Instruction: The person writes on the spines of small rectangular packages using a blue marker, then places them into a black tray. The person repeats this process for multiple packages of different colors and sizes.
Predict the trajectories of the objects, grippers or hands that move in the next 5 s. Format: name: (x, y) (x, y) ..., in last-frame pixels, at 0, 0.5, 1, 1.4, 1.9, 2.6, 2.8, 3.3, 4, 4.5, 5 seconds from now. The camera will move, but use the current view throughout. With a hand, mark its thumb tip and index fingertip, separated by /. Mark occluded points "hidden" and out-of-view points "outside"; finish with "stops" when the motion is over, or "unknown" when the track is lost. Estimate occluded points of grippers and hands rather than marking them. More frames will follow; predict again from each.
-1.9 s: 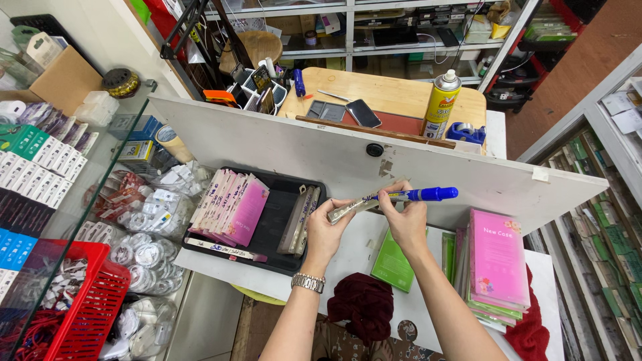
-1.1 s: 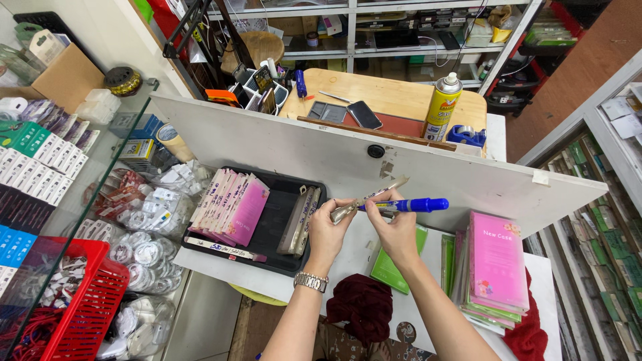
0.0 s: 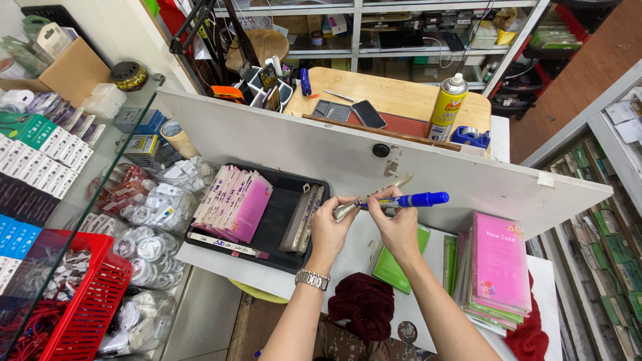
blue marker: (405, 202) (402, 198) (337, 220) (338, 224) (343, 225) (376, 230) (410, 242) (446, 261) (407, 266) (430, 268) (400, 250)
slim clear package with labeled spine: (370, 199) (333, 190) (284, 211) (297, 215) (302, 214) (309, 201) (298, 216) stops
green dodo package: (398, 260) (398, 260) (398, 260) (398, 260) (398, 260) (398, 260) (398, 260) (403, 255) (397, 253) (402, 247) (411, 250)
left hand: (358, 208)/(356, 200) (321, 201)/(317, 194) (285, 228)/(278, 222) (287, 213)/(283, 216) (302, 212)/(300, 202) (316, 200)/(312, 189) (375, 218)/(378, 213) (419, 241)/(422, 245) (368, 259)/(367, 259) (395, 262)/(394, 258) (357, 235)/(357, 233)
right hand: (369, 199)/(373, 201) (372, 185)/(373, 180) (328, 211)/(328, 202) (331, 220)/(332, 212) (335, 219)/(336, 213) (363, 214)/(361, 210) (397, 225)/(402, 216) (441, 265)/(447, 236) (403, 264)/(417, 251) (413, 265)/(426, 257) (391, 242)/(398, 234)

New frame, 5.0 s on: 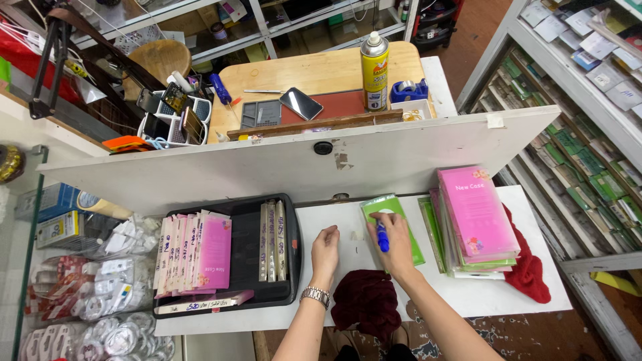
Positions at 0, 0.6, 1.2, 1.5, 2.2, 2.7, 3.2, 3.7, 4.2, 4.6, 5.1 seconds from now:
blue marker: (382, 236) (338, 229) (350, 236) stops
green dodo package: (393, 231) (406, 233) stops
pink New Case package: (478, 212) (478, 212) (478, 212) (477, 211) (412, 213) (415, 216) (414, 214) (395, 237) (373, 216) (387, 223) (357, 219)
bright red cloth: (528, 269) (528, 269) (528, 269) (508, 238) (545, 259) (512, 252) (500, 207) (480, 169) (403, 200) (382, 216) (390, 234)
left hand: (336, 231)/(336, 227) (318, 241)/(320, 236) (437, 207)/(429, 204) (453, 211)/(437, 208) (385, 214)/(387, 209) (398, 216)/(407, 208) (408, 206)/(419, 206) (393, 227)/(404, 223) (369, 209)/(364, 208) (365, 206)/(378, 200) (347, 220)/(339, 207)
right hand: (371, 228)/(375, 217) (334, 248)/(350, 229) (519, 183)/(519, 181) (495, 235)/(516, 220) (427, 212)/(420, 203) (499, 241)/(510, 218) (494, 224)/(508, 210) (475, 158)/(490, 136) (403, 199)/(400, 185) (375, 214)/(374, 193) (375, 218)/(375, 204)

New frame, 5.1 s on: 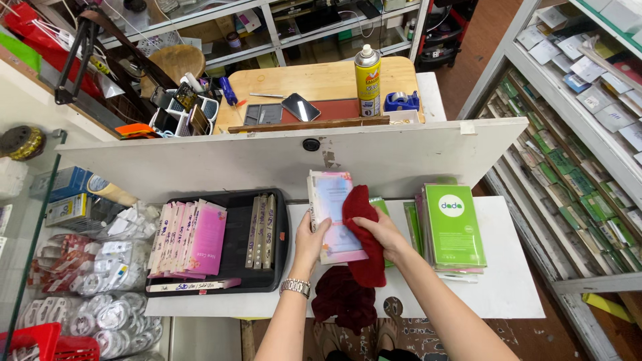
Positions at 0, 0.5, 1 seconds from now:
pink New Case package: (335, 217) (367, 211) (348, 234)
bright red cloth: (363, 233) (332, 195) (400, 226)
left hand: (328, 219)/(323, 207) (362, 209)/(342, 194) (344, 230)/(328, 219)
right hand: (354, 219)/(358, 208) (378, 202)/(354, 200) (412, 199)/(398, 204)

